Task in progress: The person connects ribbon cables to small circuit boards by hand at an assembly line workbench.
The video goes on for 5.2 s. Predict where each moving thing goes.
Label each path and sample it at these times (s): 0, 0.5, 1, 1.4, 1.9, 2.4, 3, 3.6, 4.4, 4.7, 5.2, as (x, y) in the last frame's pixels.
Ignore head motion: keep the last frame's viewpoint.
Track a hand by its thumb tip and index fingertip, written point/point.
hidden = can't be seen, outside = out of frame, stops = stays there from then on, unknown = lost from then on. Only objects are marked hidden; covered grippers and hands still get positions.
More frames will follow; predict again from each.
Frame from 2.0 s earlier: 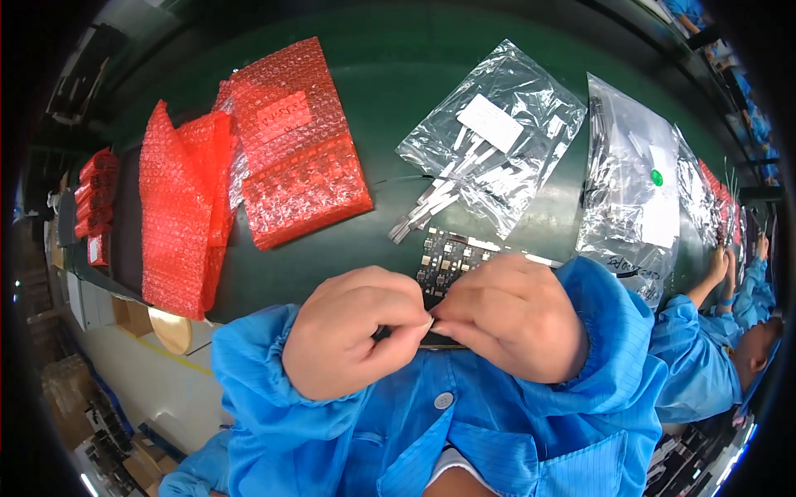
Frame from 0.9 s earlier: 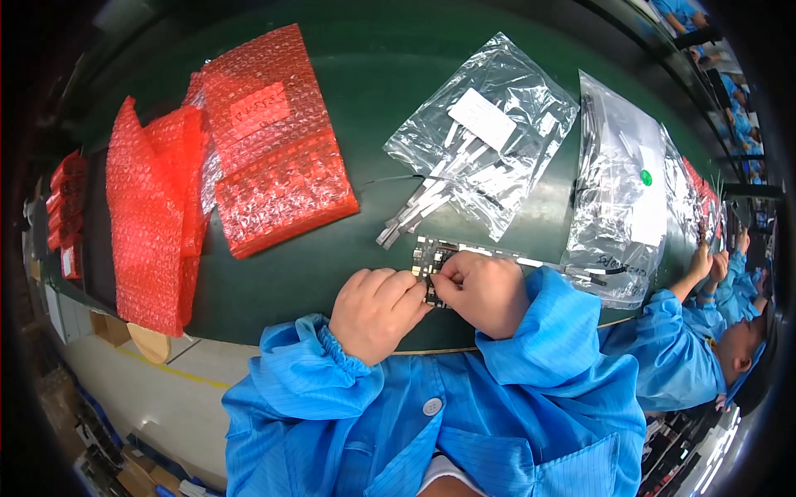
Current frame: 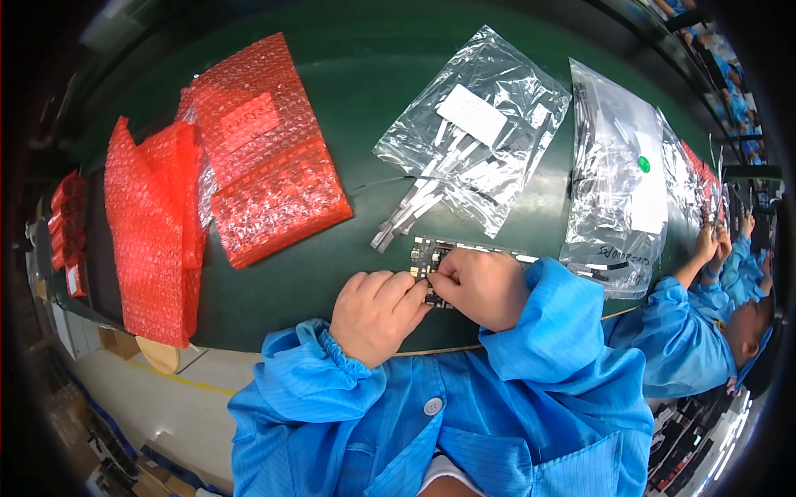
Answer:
black circuit board panel: (450, 272) (450, 272) (469, 289) (462, 309) (520, 310) (675, 222) (669, 196) hidden hidden hidden hidden
black and white ribbon cable: (495, 280) (496, 280) (475, 296) (457, 322) (505, 330) (657, 270) (657, 236) hidden hidden hidden hidden
left hand: (418, 310)/(423, 287) (416, 309)/(423, 286) (401, 323)/(411, 298) (389, 329)/(402, 301) (391, 322)/(396, 286) outside (288, 338)/(259, 311) (400, 317)/(382, 306) (274, 239)/(234, 200) (276, 233)/(233, 194) (264, 245)/(216, 207)
right hand: (438, 277)/(446, 276) (435, 277)/(445, 274) (507, 291)/(515, 255) (475, 321)/(493, 279) (522, 312)/(518, 300) (671, 217)/(661, 210) (674, 217)/(664, 215) (718, 213)/(712, 201) (411, 269)/(406, 241) (319, 172)/(317, 119) (320, 211)/(313, 169)

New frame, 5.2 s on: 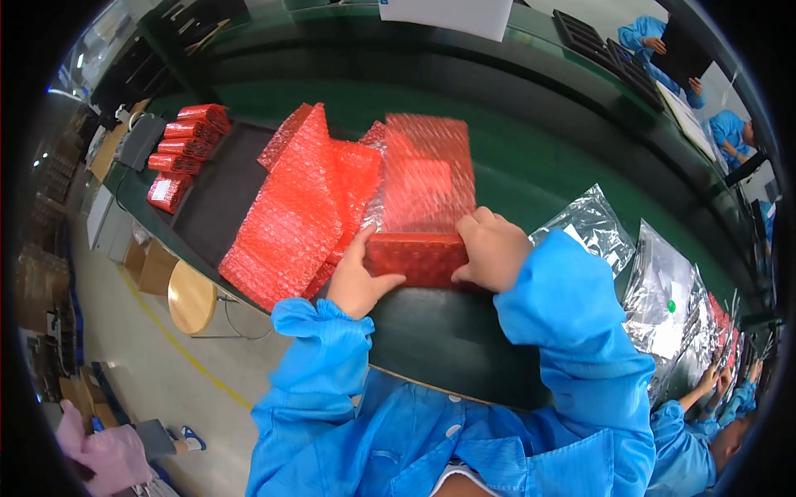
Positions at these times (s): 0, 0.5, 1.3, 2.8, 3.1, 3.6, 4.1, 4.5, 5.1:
black circuit board panel: hidden (417, 272) (423, 270) (578, 339) (573, 353) (571, 358) (532, 355) (529, 355) (559, 342)
black circuit board panel: hidden hidden (413, 301) (507, 374) (502, 377) (435, 326) (421, 281) stops
black and white ribbon cable: (507, 275) (507, 275) (507, 275) (507, 275) (507, 275) (507, 275) (507, 275) (527, 260) (554, 364)
left hand: (400, 277)/(373, 227) (364, 303)/(360, 272) (376, 290)/(371, 269) (481, 386)/(498, 358) (485, 401)/(514, 372) (417, 355)/(449, 310) (485, 288)/(498, 261) (504, 267)/(511, 263) (544, 365)/(546, 344)
right hand: (462, 272)/(468, 242) (443, 337)/(437, 295) (463, 299)/(466, 248) (615, 342)/(609, 340) (615, 349)/(610, 348) (609, 352)/(605, 351) (572, 355)/(578, 335) (571, 365)/(577, 339) (558, 374)/(560, 356)

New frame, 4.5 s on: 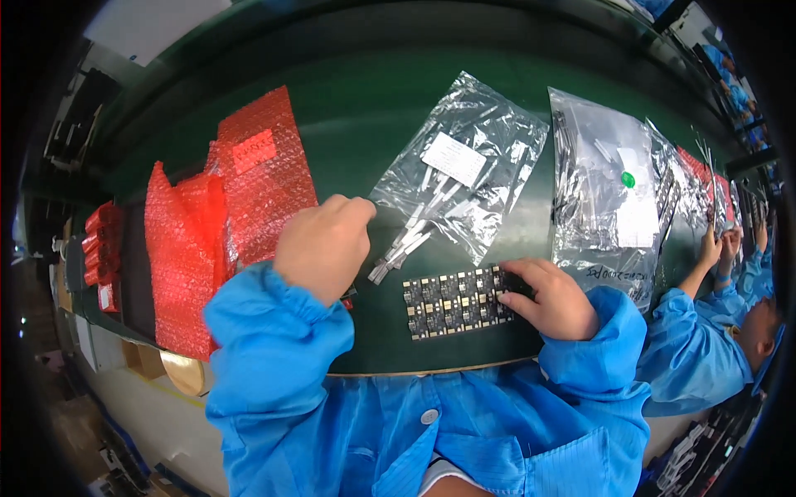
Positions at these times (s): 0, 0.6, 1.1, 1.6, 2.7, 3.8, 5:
black circuit board panel: (458, 302) (462, 289) (462, 289) (440, 310) (442, 302) stops
black and white ribbon cable: (383, 207) (458, 324) (467, 313) (535, 282) (526, 287) (526, 286) (526, 269)
left hand: (357, 229)/(363, 220) (444, 330)/(437, 302) (456, 315)/(456, 295) (443, 357)/(455, 325) (477, 327)/(484, 297) (478, 325)/(488, 293) (376, 240)/(380, 217)
right hand: (509, 300)/(508, 265) (467, 336)/(462, 311) (478, 314)/(474, 299) (510, 286)/(512, 280) (494, 289)/(503, 291) (494, 288)/(504, 288) (517, 277)/(521, 261)

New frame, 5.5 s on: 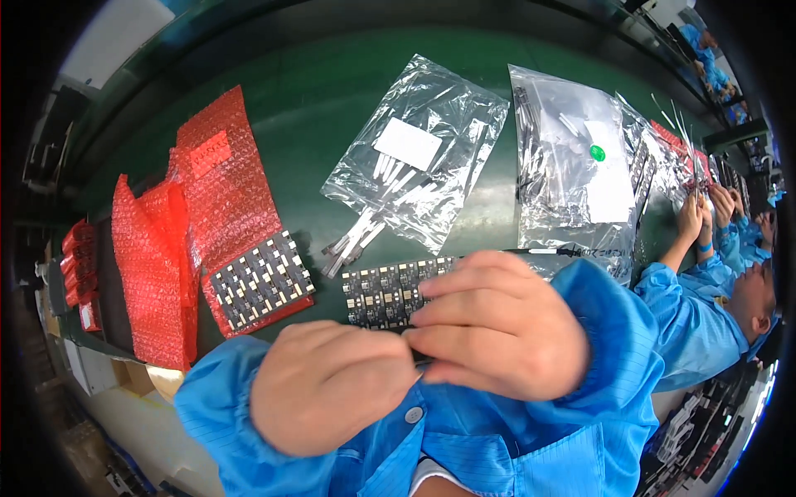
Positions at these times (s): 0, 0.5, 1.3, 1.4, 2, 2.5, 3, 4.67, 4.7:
black and white ribbon cable: (417, 354) (462, 261) (463, 260) (463, 260) (463, 263) (460, 258) hidden hidden hidden
black and white ribbon cable: hidden hidden hidden hidden hidden hidden (348, 231) (485, 259) (482, 257)
left hand: (388, 403)/(397, 386) (419, 295)/(422, 278) (419, 296)/(425, 276) (419, 296)/(426, 276) (421, 296)/(427, 275) (420, 293)/(427, 270) (332, 257)/(331, 242) (395, 333)/(395, 316) (394, 327)/(393, 309)
right hand: (433, 373)/(425, 338) (441, 267)/(448, 261) (437, 267)/(449, 263) (438, 266)/(449, 263) (437, 268)/(449, 264) (439, 266)/(451, 260) (427, 268)/(438, 262) (415, 334)/(414, 309) (420, 322)/(419, 300)

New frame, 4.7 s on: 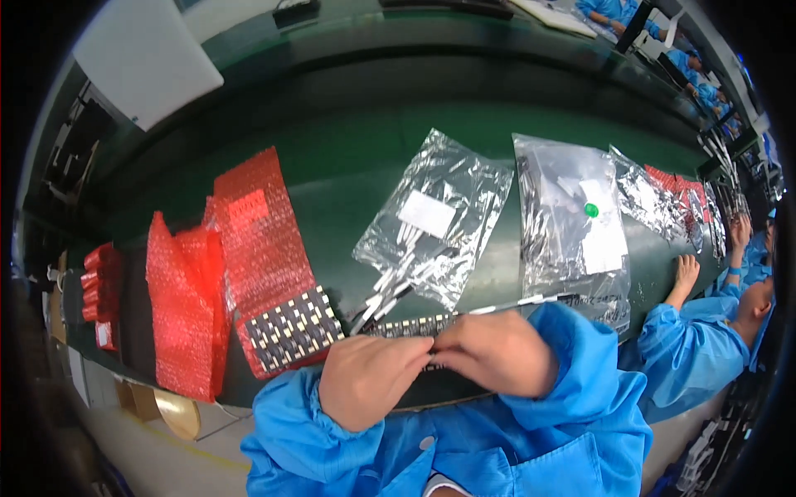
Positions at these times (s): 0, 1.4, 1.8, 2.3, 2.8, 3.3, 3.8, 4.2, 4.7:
black and white ribbon cable: (494, 308) (495, 308) (493, 308) (493, 308) (494, 308) (493, 308) (491, 307) (496, 306) (516, 291)
left hand: (420, 365)/(421, 349) (426, 355)/(431, 330) stops
right hand: (442, 361)/(442, 343) (441, 322)/(451, 319) (441, 321)/(451, 318) (441, 321)/(450, 320) (442, 320)/(451, 320) (439, 322)/(448, 321) (440, 320)/(449, 319) (439, 322)/(448, 318) (455, 328)/(455, 310)

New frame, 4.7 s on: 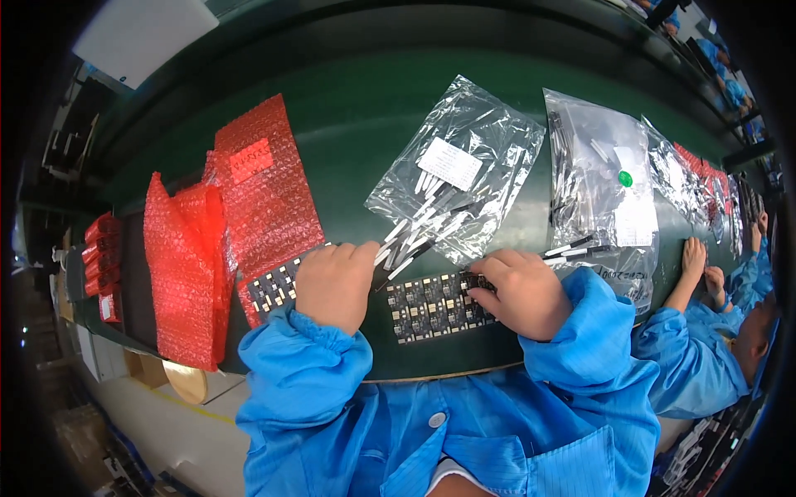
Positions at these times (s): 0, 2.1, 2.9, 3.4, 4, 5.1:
black and white ribbon cable: (388, 248) (505, 261) (504, 261) (504, 262) (500, 264) (531, 256)
left hand: (365, 267)/(371, 251) (437, 305)/(438, 288) (437, 305)/(439, 288) (438, 304)/(439, 288) (437, 306)/(440, 287) (370, 268)/(360, 252)
right hand: (480, 292)/(481, 271) (454, 278)/(458, 270) (452, 279)/(455, 272) (451, 279)/(459, 270) (451, 279)/(458, 272) (478, 284)/(476, 267)

